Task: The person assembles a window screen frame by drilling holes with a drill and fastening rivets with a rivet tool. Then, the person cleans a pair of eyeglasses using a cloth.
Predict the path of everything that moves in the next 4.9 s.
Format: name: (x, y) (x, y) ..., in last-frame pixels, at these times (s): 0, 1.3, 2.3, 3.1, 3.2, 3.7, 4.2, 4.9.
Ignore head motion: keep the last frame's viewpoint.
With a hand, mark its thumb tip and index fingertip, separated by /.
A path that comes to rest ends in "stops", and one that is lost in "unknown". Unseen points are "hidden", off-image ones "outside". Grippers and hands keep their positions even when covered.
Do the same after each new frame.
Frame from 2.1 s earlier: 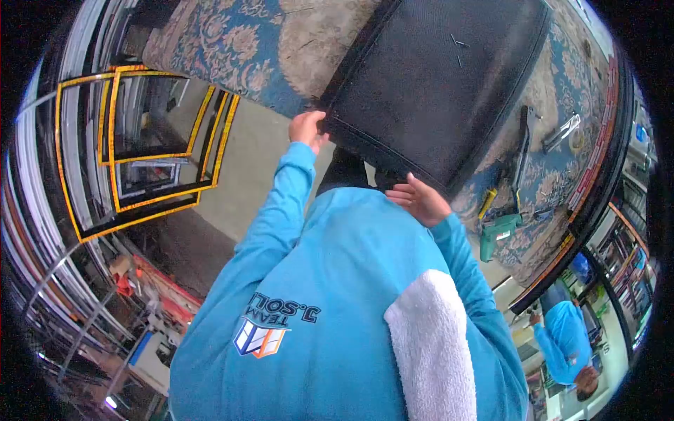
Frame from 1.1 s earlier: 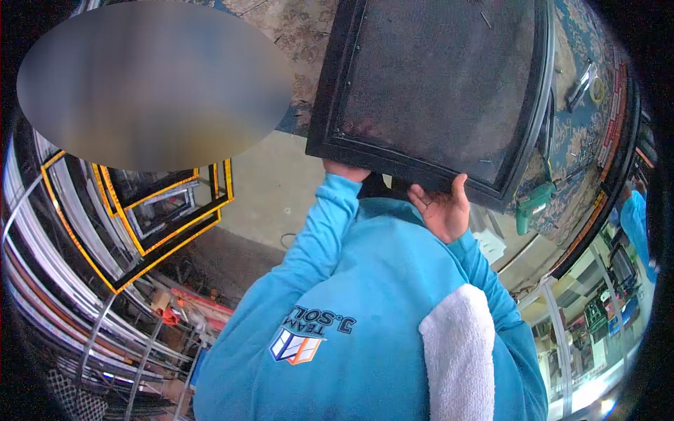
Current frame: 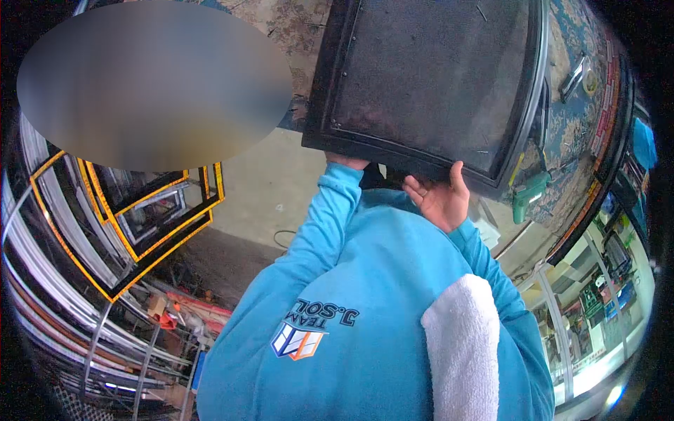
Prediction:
black window screen frame: (430, 76) (433, 63) (440, 60) (438, 39) (435, 38) (441, 54) stops
green electric drill: (531, 191) (531, 191) (531, 191) (540, 185) (535, 185) (553, 217) (466, 170) (394, 142)
left hand: (353, 125)/(361, 109) (359, 146)/(361, 124) (360, 148)/(365, 124) (320, 117)/(303, 114) (317, 124)/(312, 127) (377, 127)/(363, 134) (379, 126)/(363, 130) (383, 134)/(362, 135)
right hand: (462, 163)/(422, 158) (396, 169)/(400, 140) (396, 154)/(390, 131) (526, 188)/(548, 188) (511, 189)/(547, 191) (537, 227)/(559, 220) (478, 196)/(484, 153) (403, 167)/(416, 126)

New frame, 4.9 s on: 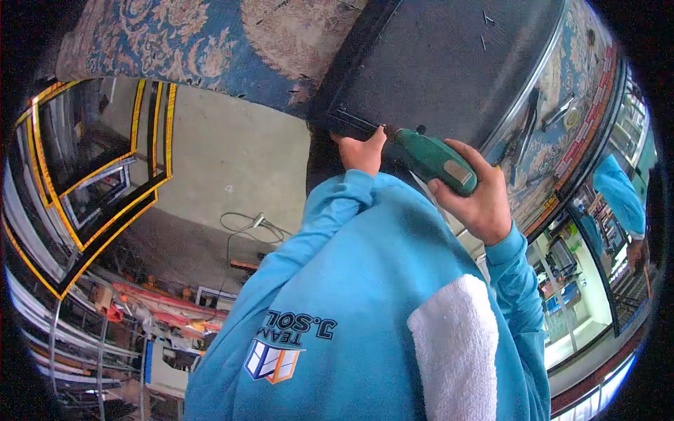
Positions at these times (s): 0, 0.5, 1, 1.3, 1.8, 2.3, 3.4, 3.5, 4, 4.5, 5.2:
left hand: (379, 132)/(353, 128) (382, 127)/(348, 120) (383, 128)/(351, 125) (382, 130)/(356, 131) (383, 127)/(370, 137) (384, 129)/(367, 132) (383, 128)/(369, 138) (386, 129)/(372, 136) (381, 128)/(361, 130) (385, 128)/(346, 120) (383, 130)/(342, 123)

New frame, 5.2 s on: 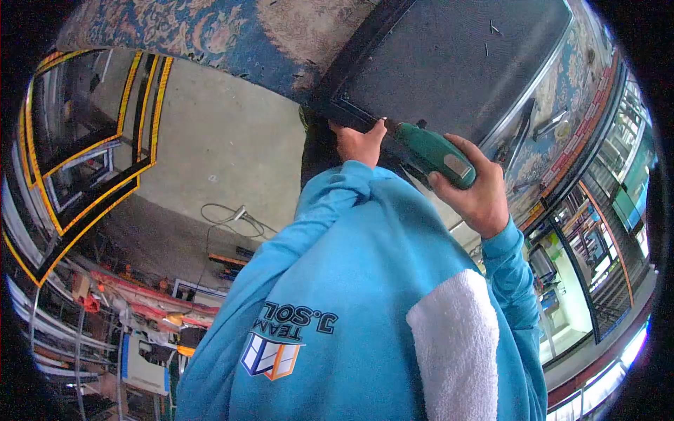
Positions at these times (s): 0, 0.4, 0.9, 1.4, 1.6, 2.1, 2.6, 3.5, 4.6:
green electric drill: (434, 153) (431, 150) (423, 159) (419, 167) (426, 162) (434, 157) (442, 158) (427, 165) (527, 236)
left hand: (382, 124)/(340, 115) (381, 126)/(341, 118) (381, 126)/(343, 114) (382, 122)/(341, 112) (382, 123)/(343, 112) (383, 122)/(345, 109) (383, 122)/(347, 109) (386, 123)/(338, 111) (369, 113)/(349, 120)
right hand: (436, 179)/(449, 142) (435, 171)/(445, 134) (431, 179)/(440, 137) (427, 182)/(438, 139) (433, 176)/(441, 135) (441, 169)/(445, 129) (444, 169)/(448, 126) (435, 171)/(439, 126) (512, 216)/(524, 177)

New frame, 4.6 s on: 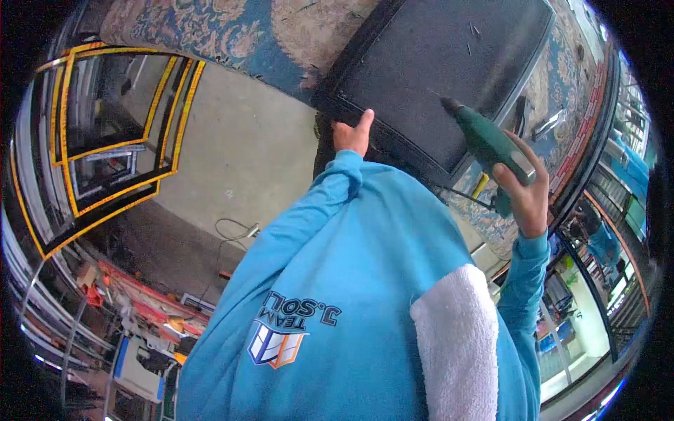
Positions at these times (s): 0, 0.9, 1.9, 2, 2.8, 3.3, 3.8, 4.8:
black window screen frame: (448, 68) (478, 53) stops
green electric drill: (491, 145) (504, 221) stops
black hand rivet tool: (520, 116) (520, 116) (523, 121) (518, 121) (515, 194) (521, 177) (475, 169) (520, 204)
small silver rivet: hidden (498, 41) (504, 39) (500, 45) hidden hidden hidden (584, 235)
left hand: (366, 114)/(351, 123) (390, 84)/(384, 72) (490, 37)/(485, 33) (485, 40)/(481, 37) (437, 85)/(433, 85) (489, 113)/(484, 108) (418, 133)/(416, 133) (539, 154)/(543, 153)
right hand: (494, 170)/(502, 137) (495, 213)/(510, 227) (511, 123)/(529, 129) (512, 123)/(522, 127) (501, 229)/(507, 222) (506, 209)/(508, 187) (475, 193)/(476, 184) (490, 227)/(502, 213)

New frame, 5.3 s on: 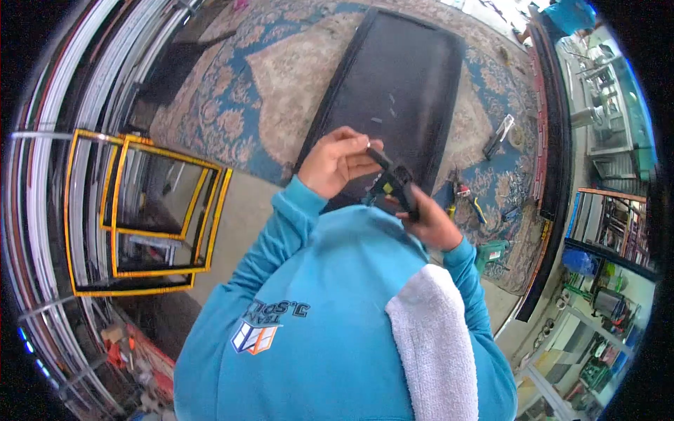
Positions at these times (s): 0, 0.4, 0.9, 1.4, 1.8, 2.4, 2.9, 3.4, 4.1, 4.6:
black window screen frame: (390, 111) (390, 111) (386, 126) (389, 127) (383, 123) (385, 124) (379, 124) stops
black hand rivet tool: (398, 184) (348, 168) (332, 182) (330, 182) (325, 181) (324, 187) (323, 181) (341, 193) (334, 196) (338, 200)
small silver rivet: (369, 145) (325, 150) hidden hidden hidden hidden hidden hidden hidden hidden
left hand: (359, 138)/(362, 136) (316, 149)/(322, 150) (323, 187)/(305, 198) (330, 191)/(308, 193) (319, 181)/(305, 191) (319, 181)/(307, 200) (331, 181)/(346, 193) (319, 172)/(340, 180) (317, 176)/(337, 183) (322, 172)/(339, 183)
right hand: (404, 221)/(396, 190) (358, 187)/(364, 171) (344, 192)/(356, 187) (342, 193)/(353, 187) (337, 192)/(348, 181) (338, 194)/(349, 184) (341, 190)/(349, 181) (369, 223)/(372, 205) (353, 213)/(366, 208) (358, 230)/(368, 222)

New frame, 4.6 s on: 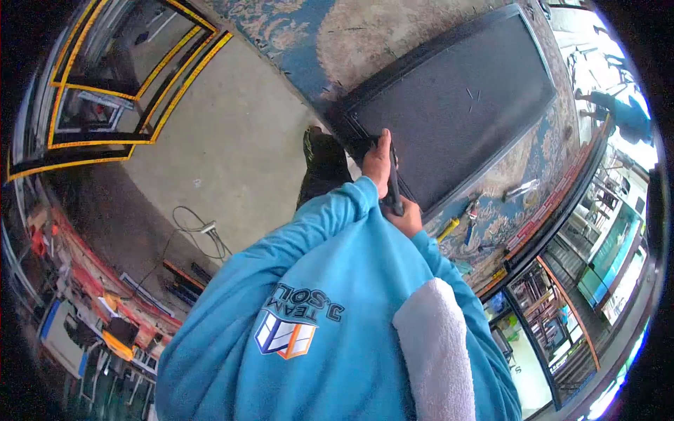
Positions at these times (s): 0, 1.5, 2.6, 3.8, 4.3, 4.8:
black window screen frame: (455, 111) (455, 111) (451, 120) (466, 133) (468, 132) (468, 127)
black hand rivet tool: (393, 179) (402, 183) (503, 228) stops
left hand: (385, 130)/(392, 149) (382, 126)/(392, 148) (353, 142)/(353, 152) (367, 127)/(396, 134) (365, 117)/(392, 118) (332, 114)/(366, 114)
right hand: (380, 208)/(390, 201) (388, 206)/(395, 197) (448, 197)/(448, 200) (483, 213)/(462, 206) (480, 212)/(457, 206) (473, 207)/(453, 203)

